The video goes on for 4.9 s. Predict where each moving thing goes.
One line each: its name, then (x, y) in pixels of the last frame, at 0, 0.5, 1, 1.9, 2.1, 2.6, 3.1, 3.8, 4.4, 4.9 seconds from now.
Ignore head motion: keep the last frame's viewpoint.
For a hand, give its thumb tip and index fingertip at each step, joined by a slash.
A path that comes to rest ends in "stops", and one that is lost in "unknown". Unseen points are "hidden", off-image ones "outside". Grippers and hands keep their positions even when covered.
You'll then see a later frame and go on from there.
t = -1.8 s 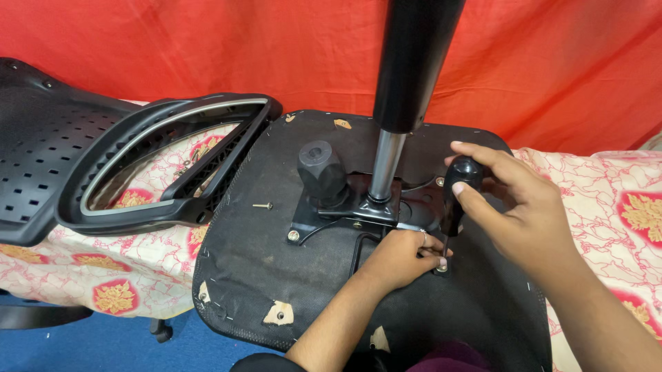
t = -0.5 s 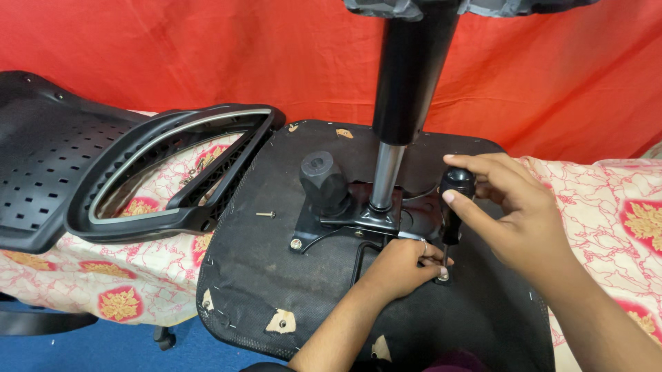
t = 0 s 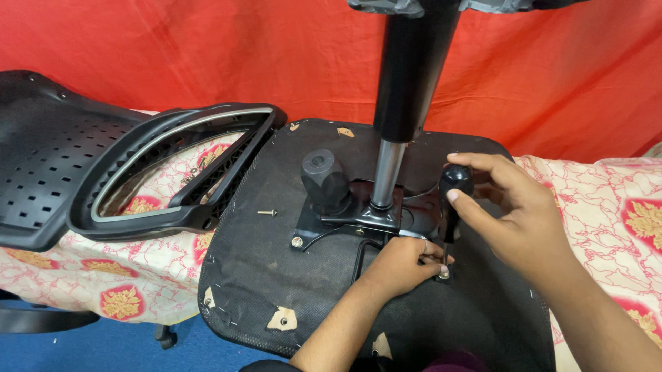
right hand: (453, 198)/(450, 161) (459, 197)/(456, 158) (469, 193)/(459, 156) (456, 199)/(463, 162) (466, 202)/(462, 161) (444, 207)/(450, 168) (442, 202)/(451, 163) (441, 202)/(452, 161) (436, 203)/(441, 167) (443, 200)/(450, 161)

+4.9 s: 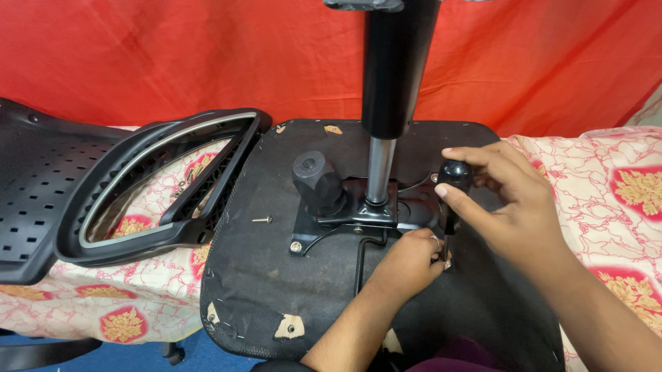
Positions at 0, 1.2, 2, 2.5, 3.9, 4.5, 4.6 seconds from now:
right hand: (445, 193)/(449, 153) (443, 188)/(442, 151) (434, 188)/(454, 150) (435, 194)/(442, 154) (446, 195)/(447, 157) (449, 190)/(449, 153) (459, 189)/(447, 155)

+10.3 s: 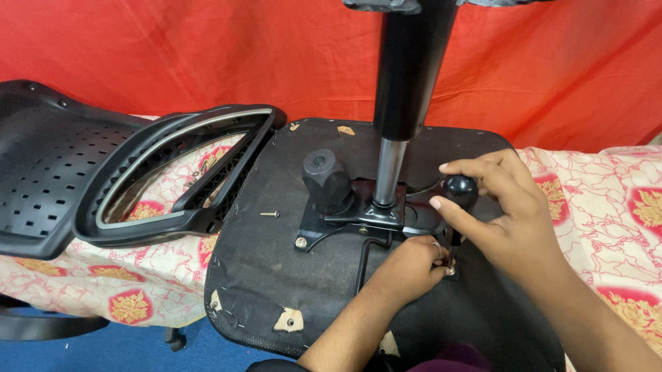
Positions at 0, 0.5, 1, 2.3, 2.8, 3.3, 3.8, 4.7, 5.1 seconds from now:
black-handled screwdriver: (455, 219) (452, 217) (452, 215) (452, 218) (447, 215) (445, 216) (447, 215) (454, 217) (449, 233)
right hand: (439, 206)/(448, 169) (440, 202)/(450, 164) (445, 201)/(448, 162) (434, 205)/(443, 167) (436, 202)/(444, 164) (445, 200)/(437, 166) (446, 202)/(437, 165) (437, 206)/(454, 167) (456, 222)/(453, 179)

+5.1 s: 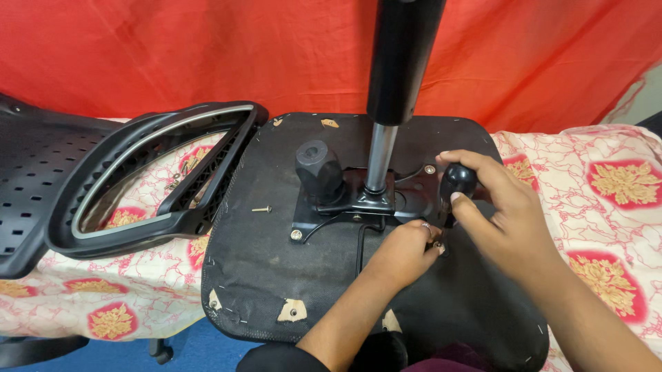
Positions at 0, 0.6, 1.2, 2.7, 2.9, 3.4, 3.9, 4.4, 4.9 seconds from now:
black-handled screwdriver: (448, 209) (476, 189) (424, 220) (383, 262) (383, 262) (376, 264) (374, 277) (427, 278) (473, 283)
black armrest with silver trim: (179, 186) (179, 186) (171, 188) (137, 173) (118, 168) (26, 241) (96, 341) (220, 359) (273, 356)
left hand: (441, 251)/(438, 237) (319, 213)/(319, 211) (201, 210)/(196, 204) (186, 204)/(161, 204) (166, 199)/(136, 193) (69, 263)/(59, 278) (159, 364)/outside outside (336, 366)/outside
right hand: (453, 198)/(448, 159) (489, 170)/(518, 138) (464, 196)/(495, 161) (406, 246)/(425, 207) (403, 247)/(422, 207) (399, 243)/(415, 205) (398, 252)/(412, 213) (482, 245)/(486, 206) (545, 245)/(538, 209)

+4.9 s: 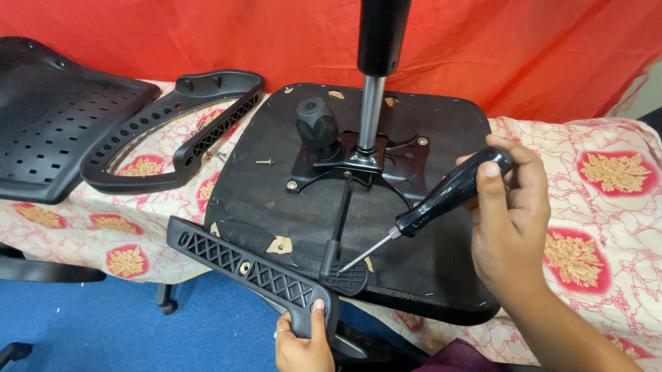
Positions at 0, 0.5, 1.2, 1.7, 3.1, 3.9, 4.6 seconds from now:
black-handled screwdriver: (431, 206) (452, 217) (465, 246) (431, 269) hidden hidden hidden
black armrest with silver trim: (264, 284) (280, 283) (292, 268) (300, 263) (294, 265) (291, 264) (283, 276)
left hand: (319, 302)/(295, 313) (348, 310)/(319, 305) (365, 290)/(342, 298) (365, 291)/(347, 289) (276, 264)/(244, 248) (237, 261)/(214, 252) (219, 284)/(195, 245)
right hand: (490, 168)/(491, 143) (514, 168)/(511, 148) (476, 186)/(471, 171) (388, 262)/(387, 235) (337, 301)/(352, 233) (346, 292)/(351, 239) (350, 294)/(350, 249)

